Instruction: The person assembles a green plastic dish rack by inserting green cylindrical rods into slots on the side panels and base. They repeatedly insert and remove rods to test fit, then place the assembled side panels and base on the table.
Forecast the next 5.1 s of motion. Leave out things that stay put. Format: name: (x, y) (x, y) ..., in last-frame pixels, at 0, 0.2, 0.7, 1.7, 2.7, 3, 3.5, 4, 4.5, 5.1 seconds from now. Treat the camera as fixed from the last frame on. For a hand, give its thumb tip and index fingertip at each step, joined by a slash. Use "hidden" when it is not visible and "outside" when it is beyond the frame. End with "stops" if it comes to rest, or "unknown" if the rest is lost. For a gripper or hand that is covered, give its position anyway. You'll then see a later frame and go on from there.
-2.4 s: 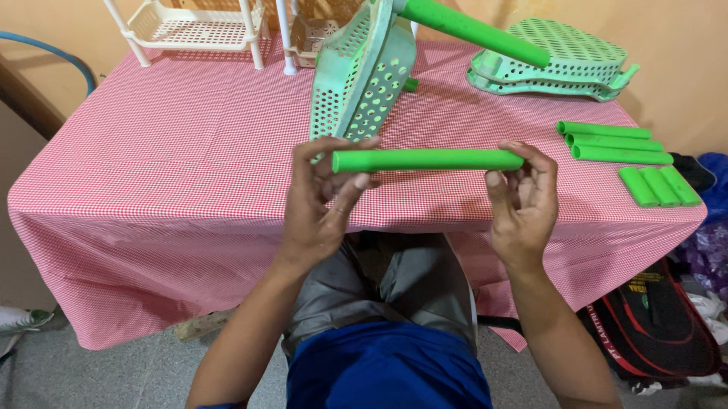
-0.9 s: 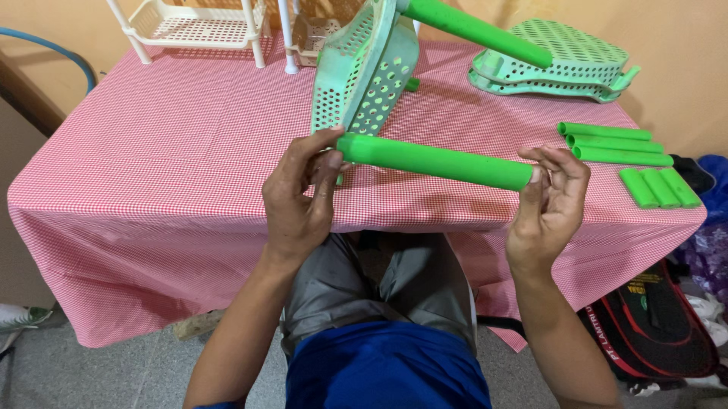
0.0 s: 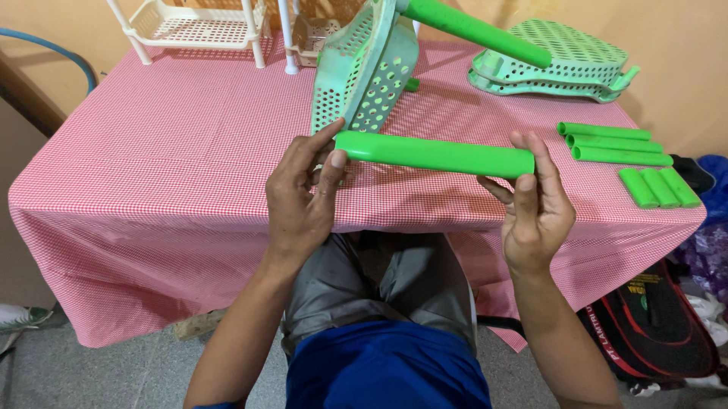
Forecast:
green plastic rod with dark streak: (435, 156) (437, 152) (439, 154) (433, 152) (433, 144) (437, 147) (442, 155) (464, 162) (477, 172) (472, 173)
left hand: (343, 154)/(342, 123) (346, 158)/(344, 116) (345, 156)/(344, 123) (339, 152)/(330, 128) (355, 161)/(336, 120) (356, 162)/(337, 125) (356, 163)/(339, 151) (378, 179)/(361, 180) (385, 187)/(376, 225) (384, 186)/(390, 201)
right hand: (529, 176)/(532, 134) (529, 174)/(533, 133) (537, 175)/(535, 131) (525, 173)/(532, 136) (517, 170)/(530, 130) (523, 169)/(529, 131) (529, 171)/(533, 138) (542, 170)/(554, 139) (549, 168)/(567, 138) (543, 166)/(553, 145)

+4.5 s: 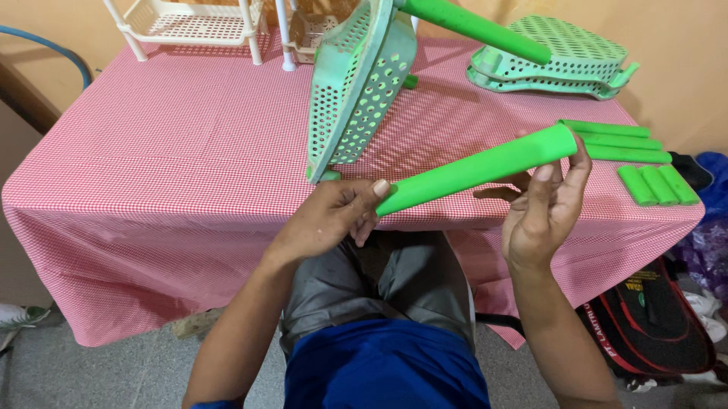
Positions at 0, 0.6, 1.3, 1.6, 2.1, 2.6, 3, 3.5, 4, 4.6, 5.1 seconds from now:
green plastic rod with dark streak: (475, 169) (471, 171) (452, 165) (450, 159) (471, 161) (567, 150) (615, 160) (628, 141) (614, 106) (597, 119) (604, 120)
left hand: (384, 185)/(374, 223) (383, 184)/(388, 199) (387, 182)/(369, 141) (386, 180)/(365, 140) (400, 193)/(387, 155) (493, 184)/(477, 155) (558, 186)/(539, 162) (578, 160)/(560, 142) (564, 121)/(562, 106) (571, 127)/(560, 106) (603, 163)/(578, 126)
right hand: (548, 165)/(566, 135) (541, 163)/(551, 143) (529, 163)/(528, 149) (521, 164)/(531, 128) (529, 158)/(542, 126) (618, 155)/(637, 116) (662, 162)/(667, 138) (674, 149)/(670, 131) (650, 114)/(646, 108) (624, 127)/(630, 116) (604, 146)/(608, 128)

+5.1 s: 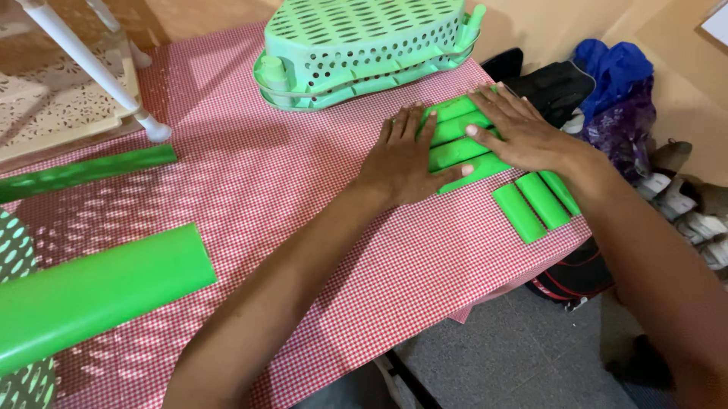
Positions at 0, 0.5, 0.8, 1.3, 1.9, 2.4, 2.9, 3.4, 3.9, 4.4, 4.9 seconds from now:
green plastic rod with dark streak: (453, 109) (452, 110) (451, 111) (451, 113) (459, 133) stops
green plastic rod: (68, 309) (68, 309) (68, 309) (68, 309) (68, 309) (68, 309) (68, 309) (68, 309) (68, 309) (68, 309) (12, 194)
left hand: (472, 170)/(431, 109) (470, 168)/(433, 114) (472, 168)/(435, 115) (478, 172)/(439, 117) (423, 124)/(407, 58) (364, 93)/(374, 40) (376, 110)/(364, 42) (419, 196)/(390, 118) (413, 301)/(357, 209) unknown
right hand: (471, 131)/(473, 92) (470, 131)/(473, 95) (469, 129)/(470, 95) (474, 134)/(474, 95) (464, 99)/(479, 46) (407, 104)/(426, 36) (417, 104)/(435, 32) (437, 190)/(467, 115) (412, 334)/(450, 226) outside unknown

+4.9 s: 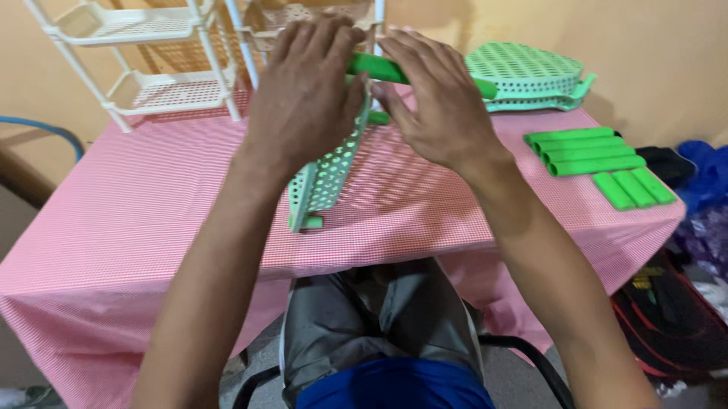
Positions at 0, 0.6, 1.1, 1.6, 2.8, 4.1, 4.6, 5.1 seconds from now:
green plastic rod: (423, 77) (428, 72) (439, 70) (457, 100) (386, 190) (389, 185) (387, 180) (388, 178)
left hand: (363, 77)/(356, 33) (371, 71)/(367, 46) (380, 81)/(361, 45) (396, 115)/(386, 65) (304, 219)/(285, 177) (304, 217)/(286, 174) (303, 214)/(283, 170) (303, 213)/(281, 170)
right hand: (380, 89)/(383, 36) (376, 85)/(390, 43) (384, 89)/(404, 54) (401, 118)/(420, 77) (444, 209)/(450, 173) (462, 189)/(464, 164) stops

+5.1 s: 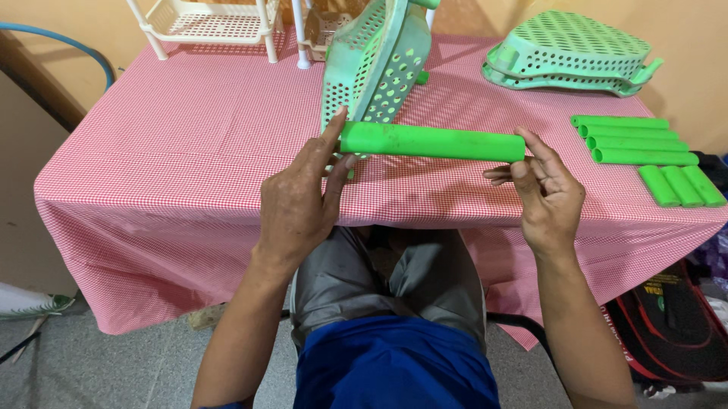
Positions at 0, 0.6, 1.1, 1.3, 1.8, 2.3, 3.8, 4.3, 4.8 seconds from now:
left hand: (354, 161)/(341, 110) (351, 160)/(346, 117) (356, 161)/(350, 123) (360, 167)/(354, 120) (360, 166)/(354, 117) (357, 163)/(346, 117) (353, 154)/(340, 129) (362, 160)/(346, 119) (361, 160)/(345, 122)
right hand: (516, 162)/(521, 129) (522, 164)/(524, 132) (522, 162)/(521, 143) (524, 159)/(526, 142) (525, 159)/(530, 137) (518, 163)/(529, 130) (530, 164)/(532, 143) (533, 162)/(533, 143) (523, 167)/(532, 131)

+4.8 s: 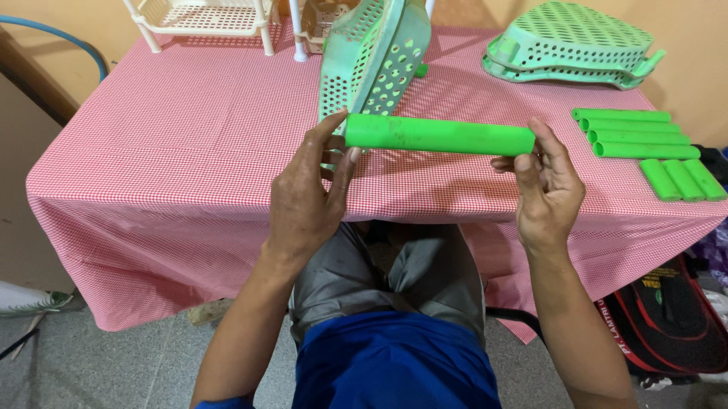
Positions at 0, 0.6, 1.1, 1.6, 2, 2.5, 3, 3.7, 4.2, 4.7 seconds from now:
green plastic rod: (440, 135) (452, 142) (474, 163) (432, 163) (428, 167) (434, 172) (438, 172) (438, 149) (436, 141) (436, 140)
left hand: (357, 152)/(340, 112) (363, 157)/(351, 129) (402, 189)/(392, 142) (434, 220)/(436, 168) (432, 214)/(427, 172) (430, 213)/(429, 171) (406, 202)/(411, 166) (370, 167)/(366, 131) (357, 151)/(338, 114) (356, 149)/(342, 113)
right hand: (523, 158)/(533, 121) (528, 161)/(543, 137) (511, 186)/(542, 169) (452, 209)/(471, 182) (441, 215)/(457, 183) (440, 213)/(457, 176) (457, 185)/(480, 149) (511, 158)/(526, 137) (510, 168)/(535, 155) (511, 168)/(537, 150)

